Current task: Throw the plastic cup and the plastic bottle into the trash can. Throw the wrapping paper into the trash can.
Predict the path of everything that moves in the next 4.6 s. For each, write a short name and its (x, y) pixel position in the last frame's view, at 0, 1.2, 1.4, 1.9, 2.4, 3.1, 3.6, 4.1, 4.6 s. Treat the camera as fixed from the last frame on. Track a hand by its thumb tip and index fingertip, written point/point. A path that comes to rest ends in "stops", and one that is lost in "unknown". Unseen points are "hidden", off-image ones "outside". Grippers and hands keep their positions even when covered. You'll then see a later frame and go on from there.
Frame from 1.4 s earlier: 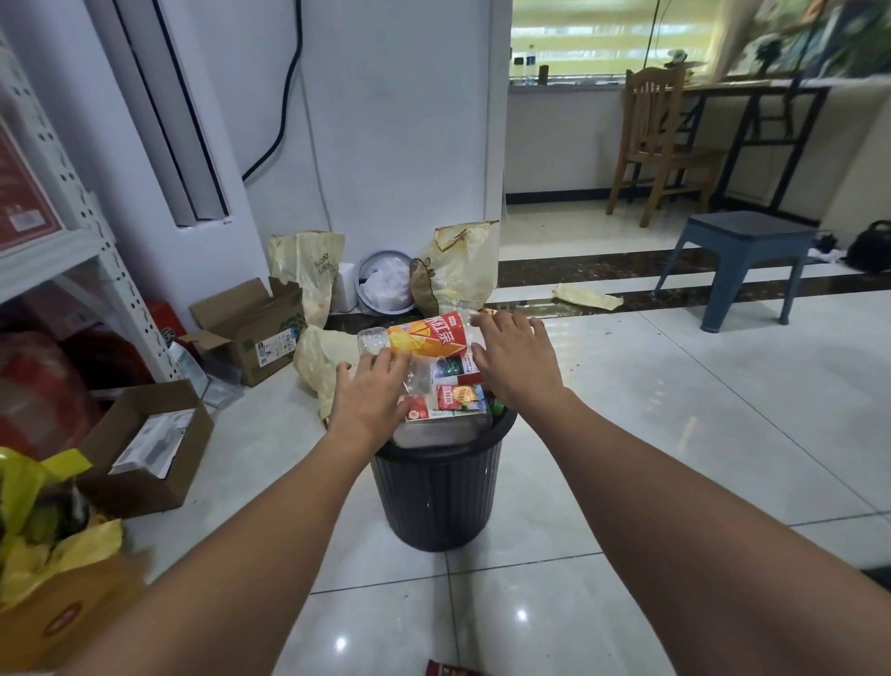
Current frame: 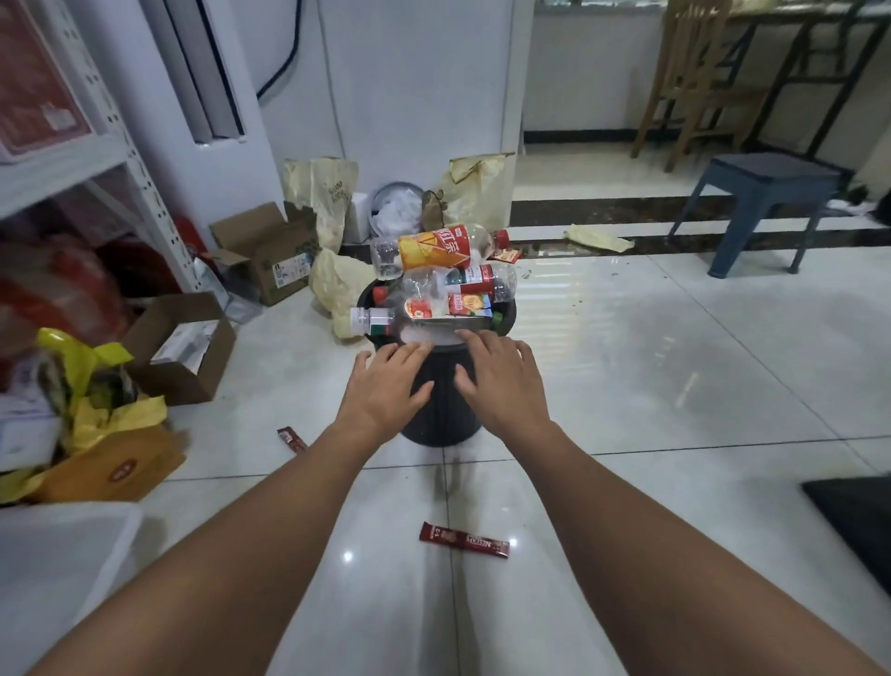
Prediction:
red coffee stick wrapper: (465, 539) (465, 539) (437, 534) (457, 523) (431, 485) (400, 456) (389, 467) (417, 441) (475, 401)
red coffee stick wrapper: (294, 442) (294, 442) (294, 442) (294, 442) (294, 442) (293, 440) (296, 472) (327, 460) (351, 389)
left hand: (429, 377)/(426, 337) (415, 470)/(414, 440) (419, 479)/(418, 451) (407, 488)/(405, 460) (373, 479)/(380, 454) (315, 460)/(331, 444) (315, 462)/(321, 457) (344, 458)/(350, 444) (381, 384)/(377, 381)
right hand: (459, 361)/(463, 326) (439, 536)/(432, 488) (454, 545)/(446, 498) (435, 530)/(430, 508) (415, 478)/(407, 467) (386, 446)/(379, 444) (374, 457)/(368, 453) (386, 427)/(391, 425) (427, 389)/(442, 389)

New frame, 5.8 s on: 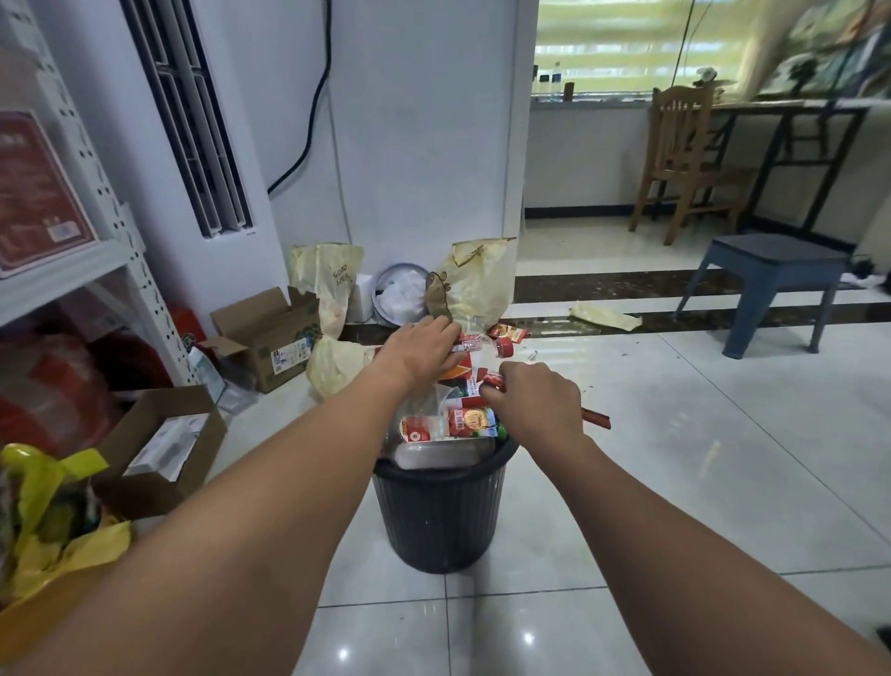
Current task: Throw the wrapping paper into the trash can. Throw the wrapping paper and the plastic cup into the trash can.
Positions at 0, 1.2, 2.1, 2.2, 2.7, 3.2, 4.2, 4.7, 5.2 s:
red coffee stick wrapper: (546, 400) (513, 403) (416, 402) (415, 398) outside outside outside (458, 675) (466, 633)
left hand: (465, 347)/(454, 331) (420, 349)/(421, 333) (411, 332)/(411, 320) (412, 334)/(413, 321) (421, 343)/(422, 328) (440, 429)/(447, 400) (497, 662)/(494, 604) (464, 673)/(475, 639) (474, 637)/(490, 625)
right hand: (484, 376)/(505, 387) (446, 391)/(460, 378) (400, 400)/(411, 376) (402, 396)/(413, 375) (425, 397)/(431, 380) (470, 470)/(472, 434) (504, 600)/(511, 545) (519, 630)/(526, 575) (544, 630)/(543, 572)

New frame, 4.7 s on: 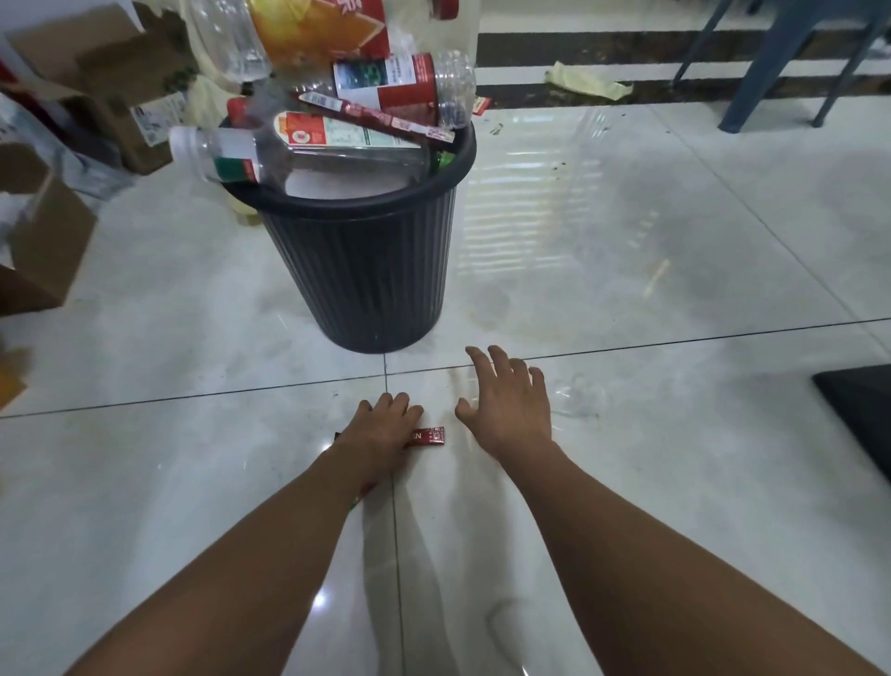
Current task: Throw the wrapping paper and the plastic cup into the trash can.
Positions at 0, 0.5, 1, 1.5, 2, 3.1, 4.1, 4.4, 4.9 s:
red coffee stick wrapper: (397, 438) (403, 399) (444, 363) (446, 369) (411, 331) (267, 52) (320, 96) (366, 92) (346, 68)
clear plastic cup: (571, 397) (571, 397) (572, 411) (573, 423) (510, 352) outside outside outside outside
left hand: (405, 436)/(417, 407) (413, 404)/(432, 393) (467, 358)/(470, 355) (474, 363)/(472, 360) (444, 324)/(443, 318) (354, 35)/(349, 46) (368, 112)/(381, 74) (378, 111)/(391, 67) (355, 58)/(366, 26)
right hand: (462, 392)/(473, 340) (489, 391)/(493, 338) (556, 411)/(538, 346) (571, 428)/(558, 395) (501, 363)/(508, 331) (442, 42)/outside (420, 74)/(443, 31) (429, 74)/(452, 31) (408, 80)/(441, 24)

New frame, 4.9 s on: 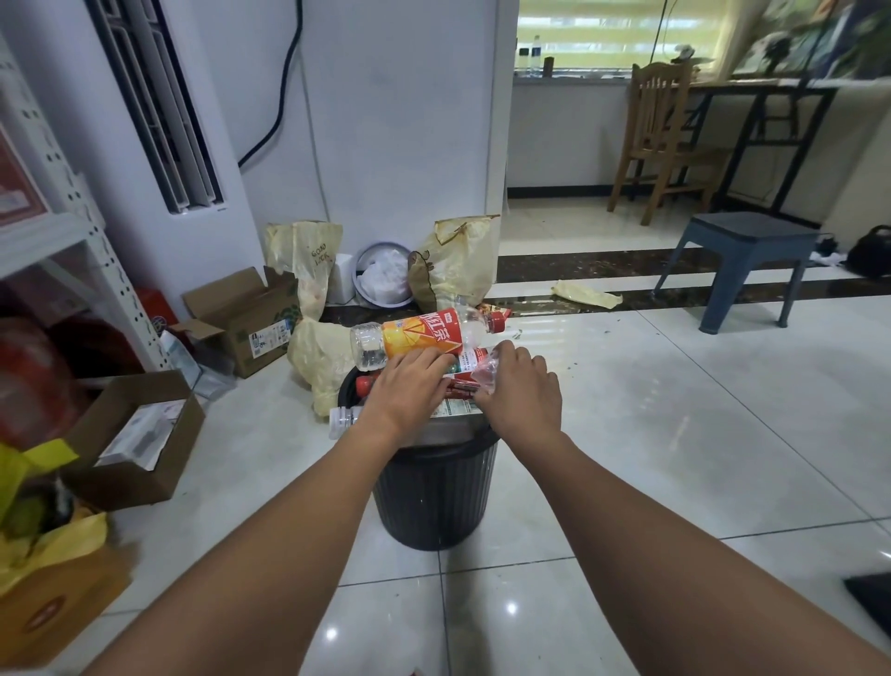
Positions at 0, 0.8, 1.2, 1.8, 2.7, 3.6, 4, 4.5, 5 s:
red coffee stick wrapper: (445, 386) (400, 377) (408, 382) (408, 380) (436, 386) (443, 392) (442, 392) (426, 388) (426, 388)
clear plastic cup: (487, 371) (433, 370) (434, 375) (426, 378) (476, 387) (478, 389) (479, 393) (486, 388) (486, 388)
left hand: (448, 374)/(453, 352) (381, 359)/(386, 337) (399, 373)/(404, 360) (395, 380)/(398, 365) (415, 376)/(417, 365) (431, 389)/(431, 374) (430, 389)/(430, 374) (439, 419)/(448, 397) (449, 545)/(452, 510)
right hand: (479, 383)/(498, 351) (418, 375)/(429, 330) (424, 377)/(428, 337) (412, 384)/(419, 356) (466, 402)/(484, 354) (474, 413)/(482, 364) (474, 421)/(497, 366) (474, 434)/(475, 392) (474, 553)/(475, 502)

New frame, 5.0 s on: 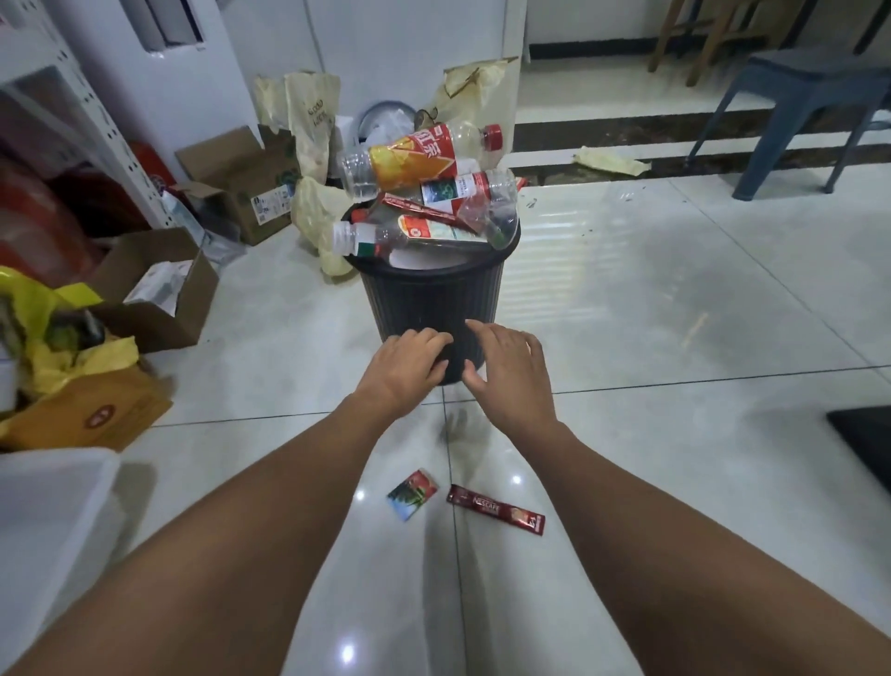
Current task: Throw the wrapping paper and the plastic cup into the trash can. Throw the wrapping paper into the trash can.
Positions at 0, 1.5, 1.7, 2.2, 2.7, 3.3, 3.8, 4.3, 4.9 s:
red coffee stick wrapper: (496, 509) (496, 509) (470, 501) (477, 501) (487, 453) (495, 243) (439, 149) (408, 181) (411, 223)
small colorful packet: (411, 493) hidden hidden (397, 431) hidden hidden hidden hidden hidden
left hand: (446, 356)/(449, 330) (410, 472)/(418, 458) (408, 450)/(416, 437) (431, 434)/(444, 419) (429, 410)/(443, 394) (426, 330)/(435, 312) (425, 260)/(434, 247) (430, 282)/(447, 262) (437, 291)/(454, 274)
right hand: (468, 357)/(470, 317) (472, 461)/(465, 425) (467, 491)/(471, 446) (501, 506)/(489, 471) (485, 450)/(482, 450) (498, 256)/(500, 248) (449, 149)/(453, 130) (415, 179)/(412, 161) (413, 193)/(413, 159)

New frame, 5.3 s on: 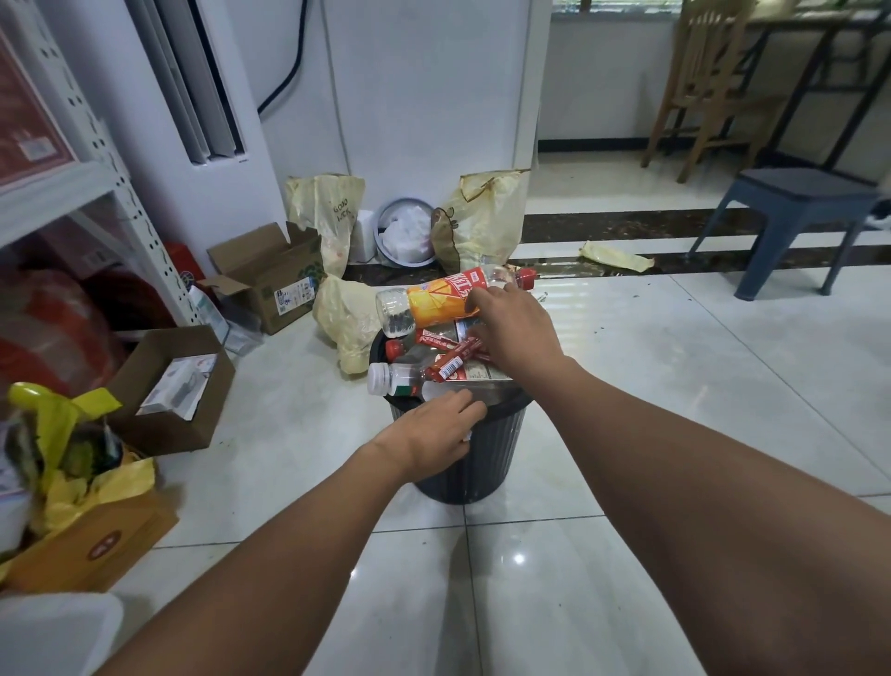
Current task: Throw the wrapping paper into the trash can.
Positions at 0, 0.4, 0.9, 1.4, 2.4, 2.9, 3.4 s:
red coffee stick wrapper: (455, 358) (474, 345) (502, 336) (481, 344) (440, 372) stops
small colorful packet: hidden (466, 405) (471, 354) (461, 374) hidden hidden hidden
left hand: (469, 428)/(480, 414) (472, 410)/(475, 388) (486, 363)/(487, 300) (480, 387)/(478, 335) (429, 435)/(424, 425) (422, 431)/(418, 424) (430, 426)/(439, 407)
right hand: (470, 319)/(469, 299) (496, 330)/(494, 313) (502, 339)/(503, 346) (467, 357)/(476, 356) (467, 332)/(464, 324) (436, 342)/(449, 329) (454, 354)/(446, 332)

